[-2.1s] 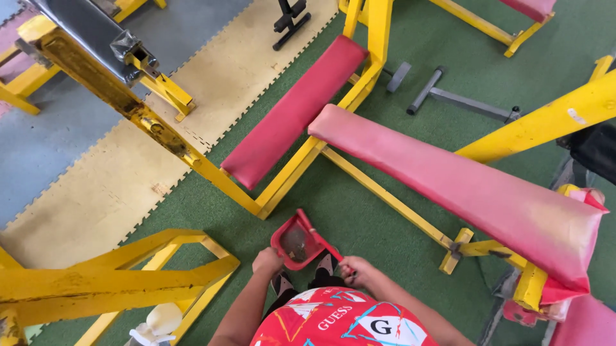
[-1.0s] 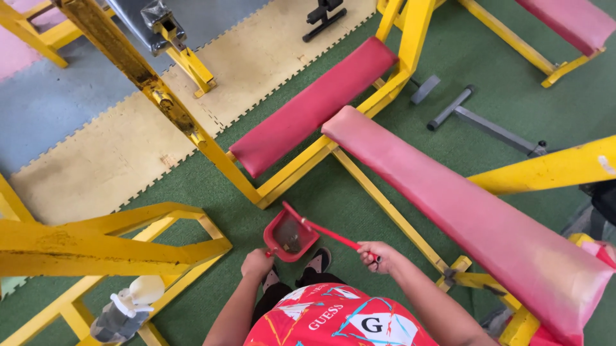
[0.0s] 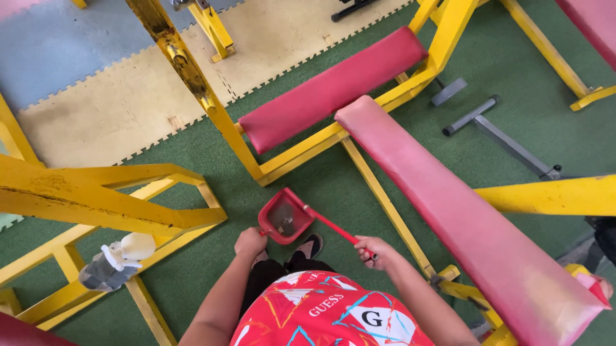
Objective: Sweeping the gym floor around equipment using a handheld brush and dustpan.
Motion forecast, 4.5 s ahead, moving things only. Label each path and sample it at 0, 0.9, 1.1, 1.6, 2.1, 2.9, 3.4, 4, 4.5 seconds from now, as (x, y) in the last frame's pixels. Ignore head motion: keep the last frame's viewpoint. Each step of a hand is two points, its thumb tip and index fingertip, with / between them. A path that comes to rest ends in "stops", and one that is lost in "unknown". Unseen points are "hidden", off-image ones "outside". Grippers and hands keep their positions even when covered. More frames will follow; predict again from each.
red long-handled dustpan: (285, 217) (279, 211) (279, 210) (271, 220) (280, 225) (301, 240) (327, 256) (349, 260) (382, 239)
red brush with black bristles: (324, 221) (316, 222) (347, 220) (303, 233) (358, 264) (318, 270) (387, 321) (369, 292) (415, 337)
left hand: (265, 233)/(264, 230) (265, 227)/(261, 226) (256, 230)/(257, 225) (254, 225)/(249, 222) (255, 226)/(256, 220) (269, 235)/(274, 226) (294, 254)/(299, 243) (323, 252)/(323, 243) (354, 228)/(357, 223)
right hand: (357, 246)/(355, 235) (352, 261)/(352, 246) (361, 263)/(367, 249) (298, 269)/(301, 260) (346, 302)/(352, 298) (316, 327)/(320, 313) (360, 329)/(362, 335) outside/(368, 335) outside

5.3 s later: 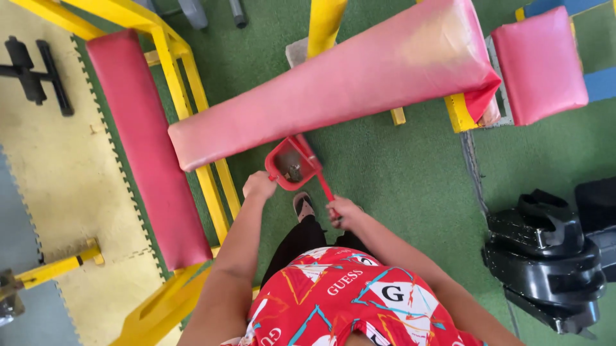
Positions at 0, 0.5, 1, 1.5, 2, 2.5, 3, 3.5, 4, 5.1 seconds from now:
red long-handled dustpan: (291, 164) (282, 170) (283, 184) (296, 206) (315, 260) (305, 284) (307, 319) (307, 327) (308, 330) (316, 321)
red brush with black bristles: (318, 171) (376, 167) (321, 185) (374, 174) (343, 219) (345, 224) (335, 259) (342, 275) (356, 259) (351, 257)
left hand: (276, 177)/(271, 179) (265, 194)/(266, 186) (275, 206)/(272, 204) (296, 246)/(289, 235) (312, 281)/(305, 280) (303, 315)/(297, 306) (304, 343)/(296, 338) outside outside (310, 341)/(305, 336)
right hand: (327, 206)/(331, 202) (390, 191)/(396, 192) (339, 204)/(344, 202) (397, 182)/(405, 183) (358, 242)/(363, 242) (378, 233)/(383, 230) (353, 281)/(358, 280) (387, 287)/(385, 279) (365, 279)/(369, 278) (363, 277)/(367, 278)

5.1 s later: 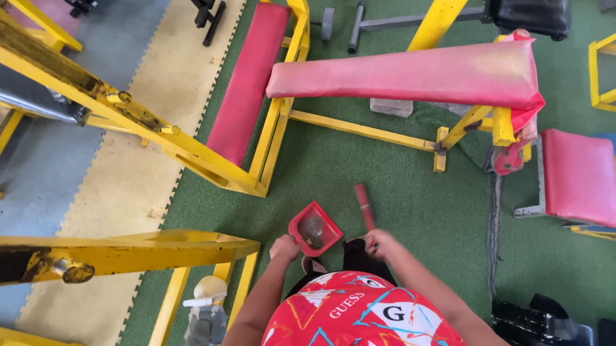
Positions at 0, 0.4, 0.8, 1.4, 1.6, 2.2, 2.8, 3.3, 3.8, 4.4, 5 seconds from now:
red long-handled dustpan: (315, 229) (313, 229) (318, 226) (326, 219) (333, 212) (350, 200) (347, 196) (345, 205) (341, 209) (333, 217) (331, 217)
red brush with black bristles: (366, 210) (340, 226) (393, 192) (348, 226) (371, 204) (403, 189) (374, 165) (376, 184) (376, 194) (375, 196) (376, 202)
left hand: (301, 240)/(296, 241) (302, 238)/(297, 235) (308, 235)/(300, 234) (315, 231)/(303, 230) (320, 220)/(308, 224) (337, 218)/(330, 216) (335, 225)/(328, 219) (337, 231)/(332, 227) (334, 224)/(325, 227) (323, 234)/(320, 232) (327, 229)/(316, 229)
right hand: (367, 235)/(371, 235) (376, 238)/(383, 240) (400, 213)/(406, 215) (378, 240)/(383, 242) (406, 228)/(403, 223) (395, 207)/(400, 208) (403, 179)/(399, 174) (385, 208)/(389, 208) (418, 202)/(415, 200) (382, 217)/(387, 218) (409, 216)/(417, 219)

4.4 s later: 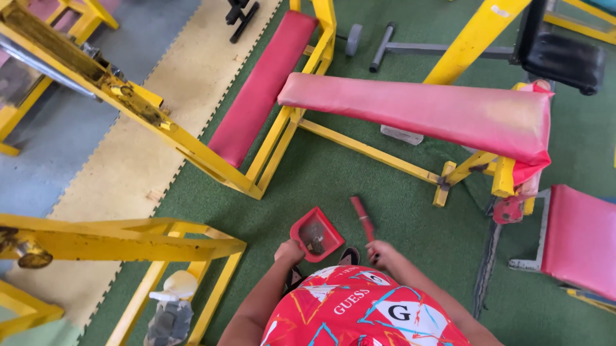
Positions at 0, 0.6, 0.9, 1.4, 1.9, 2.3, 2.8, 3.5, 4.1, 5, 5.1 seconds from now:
red long-handled dustpan: (316, 235) (314, 234) (320, 234) (330, 241) (386, 240) (414, 243) (427, 239) (466, 208) (470, 193) stops
red brush with black bristles: (365, 220) (362, 228) (406, 230) (346, 261) (455, 279) (493, 311) (435, 262) (511, 286) (481, 256) (509, 261) (483, 246)
left hand: (303, 250)/(300, 247) (306, 246)/(297, 243) (302, 250)/(297, 244) (308, 254)/(309, 244) (344, 246)/(347, 234) (383, 251)/(385, 241) (395, 236)/(394, 231) (437, 202)/(439, 196) (445, 187)/(447, 184) (440, 180)/(441, 176) (443, 182)/(443, 177)
right hand: (368, 242)/(372, 245) (393, 249)/(400, 253) (400, 254)/(405, 258) (349, 291)/(353, 291) (459, 321)/(462, 322) (468, 320)/(472, 326) (446, 315)/(442, 306) (498, 315)/(499, 318) (452, 260)/(453, 262) (475, 260)/(476, 264) (449, 252)/(448, 254)

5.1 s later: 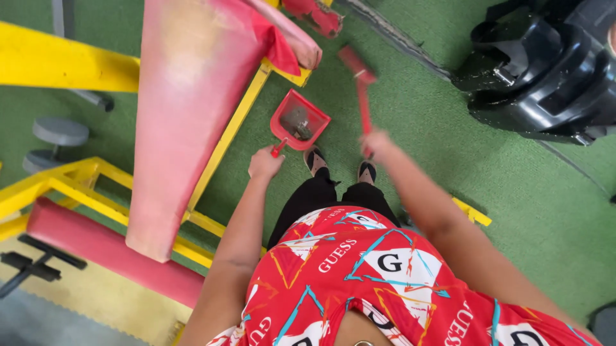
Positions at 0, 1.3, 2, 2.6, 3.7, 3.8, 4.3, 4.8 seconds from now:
red long-handled dustpan: (298, 120) (411, 64) outside outside outside outside outside outside
red brush with black bristles: (363, 92) (441, 70) outside outside outside outside outside outside
left hand: (282, 156)/(275, 145) (392, 101)/(391, 89) (459, 31)/(453, 17) outside outside outside outside outside
right hand: (362, 139)/(363, 137) (438, 111)/(441, 114) (517, 57)/(516, 49) outside outside outside outside outside

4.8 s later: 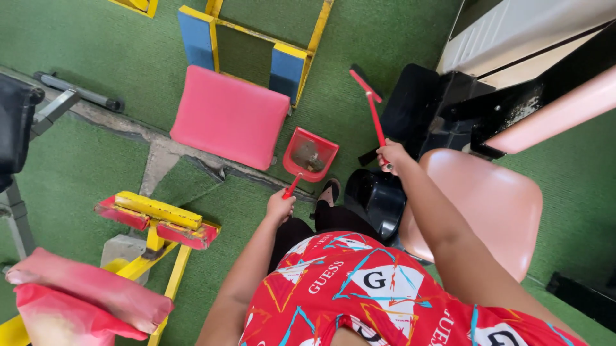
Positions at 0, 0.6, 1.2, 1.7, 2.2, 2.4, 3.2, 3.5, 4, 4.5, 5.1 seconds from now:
red long-handled dustpan: (310, 156) (314, 144) (327, 85) (329, 66) (331, 60) (337, 42) (358, 4) outside outside outside outside
red brush with black bristles: (374, 113) (349, 164) (362, 82) (387, 13) (348, 74) (362, 51) (404, 13) (400, 5) outside outside outside
left hand: (294, 197)/(292, 186) (300, 178)/(298, 164) (314, 123)/(314, 114) (319, 98)/(319, 95) (317, 91)/(320, 86) (322, 83)/(325, 78) (355, 38)/(352, 28) (351, 31)/(350, 26) outside outside outside
right hand: (376, 151)/(379, 142) (373, 204)/(370, 189) (373, 129)/(378, 115) (374, 56)/(385, 48) (372, 110)/(373, 97) (385, 94)/(387, 81) (405, 51)/(402, 56) (424, 33)/(420, 31) outside outside outside

